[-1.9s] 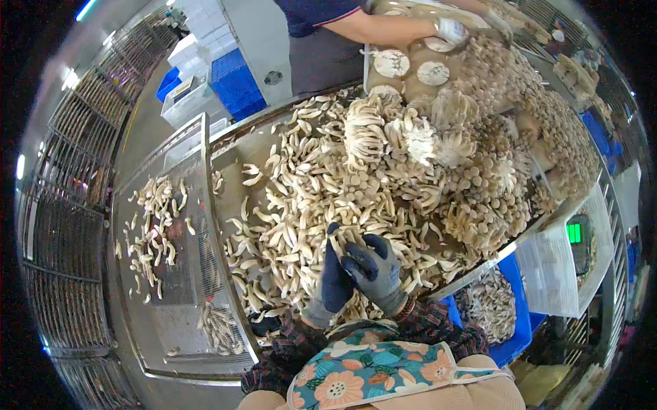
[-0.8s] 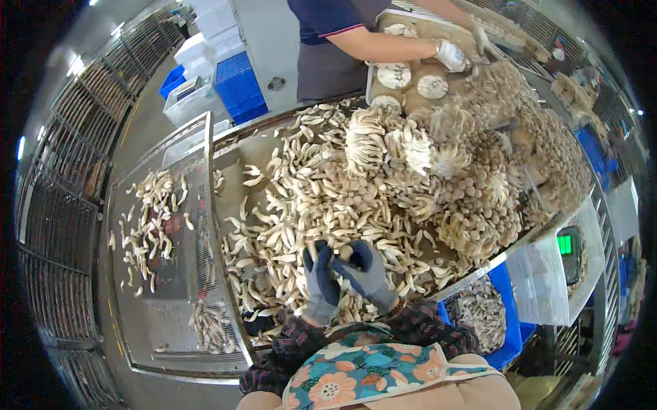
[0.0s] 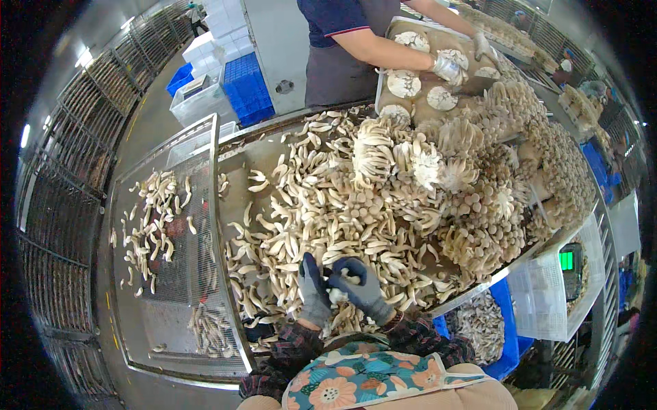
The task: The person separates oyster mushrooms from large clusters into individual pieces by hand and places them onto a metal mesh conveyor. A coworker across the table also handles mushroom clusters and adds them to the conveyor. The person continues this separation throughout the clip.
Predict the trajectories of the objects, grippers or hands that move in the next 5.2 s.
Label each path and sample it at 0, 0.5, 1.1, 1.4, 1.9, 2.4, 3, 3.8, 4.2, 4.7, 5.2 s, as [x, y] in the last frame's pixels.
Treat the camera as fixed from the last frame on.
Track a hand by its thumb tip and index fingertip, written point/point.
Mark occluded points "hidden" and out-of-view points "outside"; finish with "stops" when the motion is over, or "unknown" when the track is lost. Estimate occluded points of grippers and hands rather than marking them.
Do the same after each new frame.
brown-capped oyster mushroom cluster: [361, 209] [369, 202] [399, 229] [402, 233] [402, 233] [403, 234] [342, 229] [334, 252] [312, 251] [301, 249] hidden
left hand: [313, 259]/[320, 261] [350, 227]/[338, 196] [326, 224]/[324, 208] [324, 239]/[314, 223] [331, 256]/[329, 256] [395, 238]/[388, 211] [349, 247]/[336, 225] [348, 269]/[339, 251] [317, 255]/[312, 250] [310, 252]/[311, 254] [321, 236]/[304, 219]
right hand: [335, 275]/[336, 266] [363, 221]/[385, 205] [390, 225]/[393, 212] [338, 250]/[341, 239] [356, 252]/[359, 242] [413, 252]/[409, 255] [353, 228]/[359, 217] [348, 261]/[350, 241] [335, 272]/[341, 253] [340, 246]/[343, 244] [362, 223]/[380, 202]

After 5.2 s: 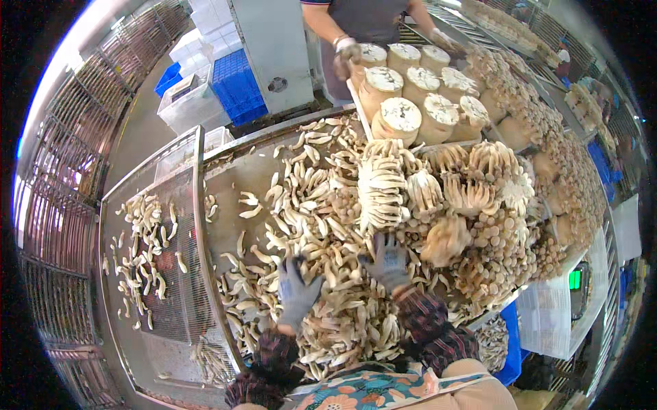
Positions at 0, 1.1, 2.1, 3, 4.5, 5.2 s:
compact oyster mushroom cluster: hidden [348, 205] [323, 317] [318, 310] [346, 316] [310, 302]
left hand: [319, 276]/[299, 258] [360, 224]/[332, 200] [333, 322]/[316, 305] [322, 325]/[324, 315] [352, 327]/[355, 318] [319, 311]/[326, 302]
right hand: [364, 255]/[384, 232] [369, 221]/[369, 199] [336, 322]/[347, 308] [346, 335]/[346, 313] [382, 333]/[388, 318] [351, 321]/[348, 312]

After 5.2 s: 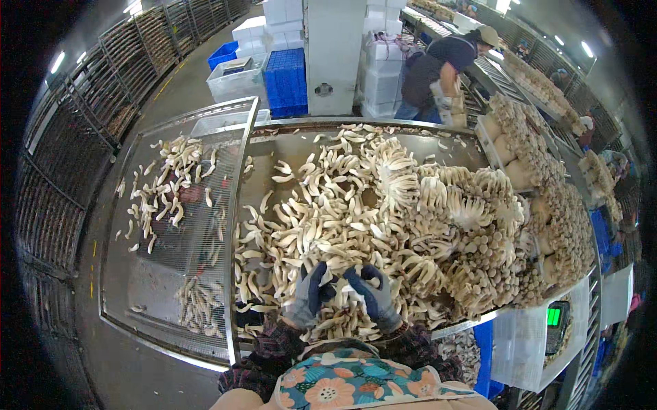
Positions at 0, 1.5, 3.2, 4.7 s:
compact oyster mushroom cluster: [316, 260] [344, 266] hidden hidden
long-stemmed oyster mushroom cluster: [423, 274] [423, 274] [342, 247] [358, 253]
left hand: [322, 269]/[329, 266] [350, 272]/[345, 260] [346, 267]/[340, 246] [363, 271]/[358, 255]
right hand: [351, 277]/[350, 271] [352, 250]/[353, 245] [379, 269]/[400, 248] [364, 285]/[382, 263]

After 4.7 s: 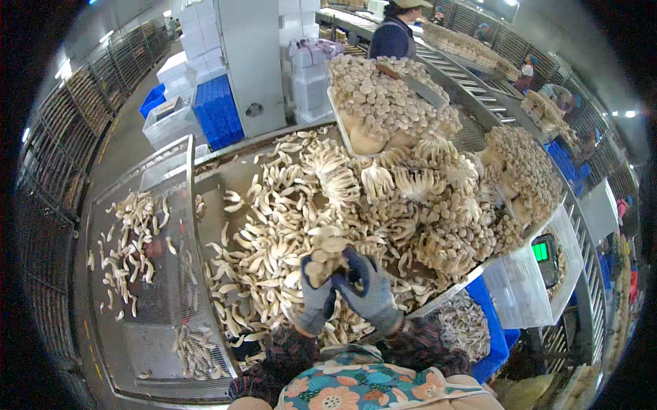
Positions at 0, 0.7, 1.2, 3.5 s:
long-stemmed oyster mushroom cluster: [325, 255] [305, 255] [295, 258] [303, 266]
left hand: [336, 271]/[327, 257] [305, 271]/[308, 266] [304, 278]/[304, 274] [306, 281]/[316, 281]
right hand: [340, 284]/[350, 258] [326, 272]/[334, 258] [324, 263]/[324, 249] [320, 270]/[317, 268]

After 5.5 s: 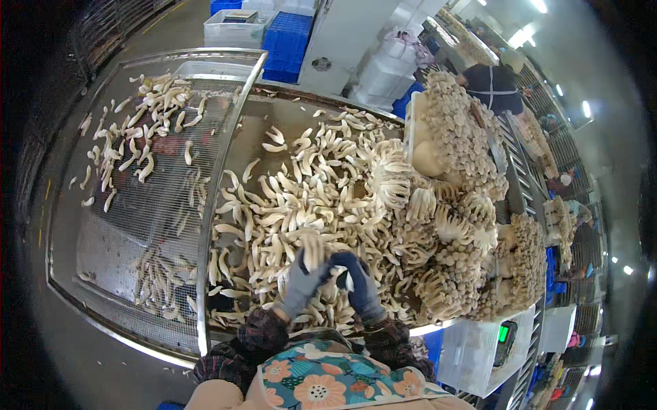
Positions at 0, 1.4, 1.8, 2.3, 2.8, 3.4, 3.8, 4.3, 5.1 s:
pale oyster mushroom cluster: hidden hidden hidden hidden [425, 252] [307, 239] [315, 249] [312, 246] [303, 248]
left hand: [336, 267]/[320, 251] [281, 291]/[256, 260] [295, 316]/[291, 290] [325, 254]/[327, 235] [335, 252]/[320, 220] [324, 255]/[320, 244] [313, 260]/[302, 240] [305, 251]/[299, 238] [301, 250]/[298, 240]
right hand: [348, 267]/[346, 255] [439, 322]/[450, 305] [366, 326]/[370, 315] [320, 266]/[326, 247] [406, 275]/[418, 255] [331, 265]/[339, 255] [338, 256]/[342, 246] [331, 262]/[334, 257] [324, 262]/[324, 250]

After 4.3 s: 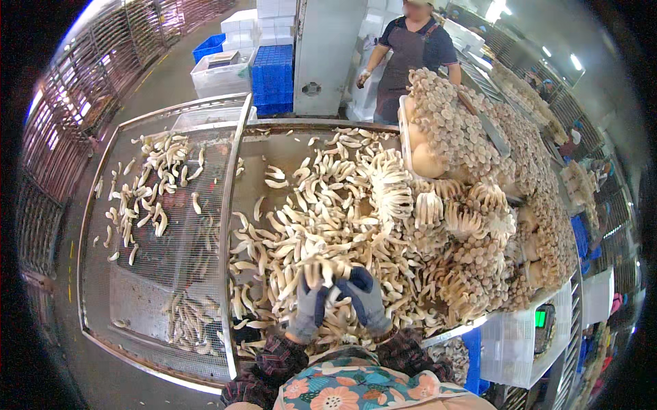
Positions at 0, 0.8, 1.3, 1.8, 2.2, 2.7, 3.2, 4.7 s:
pale oyster mushroom cluster: [322, 270] [316, 272] [316, 254] hidden hidden hidden hidden hidden
fan-shaped oyster mushroom cluster: hidden hidden hidden [431, 244] [414, 252] [349, 259] [333, 266] [332, 282]
left hand: [318, 275]/[311, 264] [315, 275]/[312, 265] [319, 260]/[322, 258] [320, 251]/[314, 233] [327, 287]/[331, 262] [350, 268]/[354, 254] [336, 282]/[347, 281] [336, 310]/[336, 293]
right hand: [342, 281]/[344, 275] [335, 282]/[334, 271] [351, 260]/[348, 253] [416, 237]/[453, 237] [428, 249]/[434, 243] [357, 252]/[353, 234] [375, 343]/[375, 324] [349, 283]/[345, 277]

